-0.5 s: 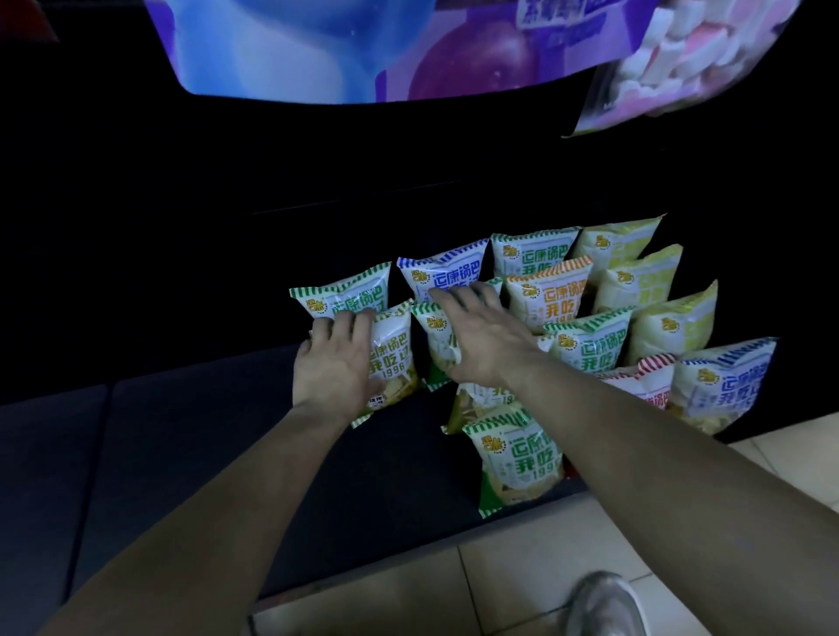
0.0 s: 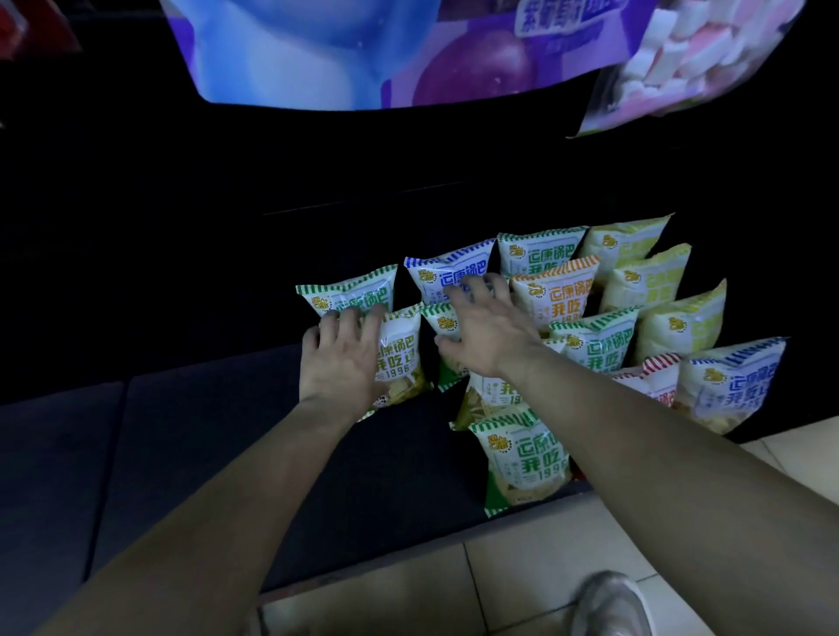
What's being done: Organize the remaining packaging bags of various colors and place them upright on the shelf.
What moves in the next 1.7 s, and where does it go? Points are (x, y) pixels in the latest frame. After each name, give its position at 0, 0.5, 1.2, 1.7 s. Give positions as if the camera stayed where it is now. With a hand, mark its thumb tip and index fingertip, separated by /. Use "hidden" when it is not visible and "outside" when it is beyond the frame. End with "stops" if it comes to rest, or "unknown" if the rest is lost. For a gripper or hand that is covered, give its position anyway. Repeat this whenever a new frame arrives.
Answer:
white snack bag with green stripes: (458, 337) (477, 325) (474, 321) (466, 326)
white snack bag with yellow stripes: (498, 389) (506, 375) (488, 375) (491, 378)
left hand: (394, 389)/(374, 305) (463, 312)/(447, 285) (438, 295)/(421, 270) (391, 356)/(348, 282)
right hand: (437, 335)/(450, 283) (518, 361)/(516, 321) (495, 352)/(482, 309) (433, 304)/(438, 260)

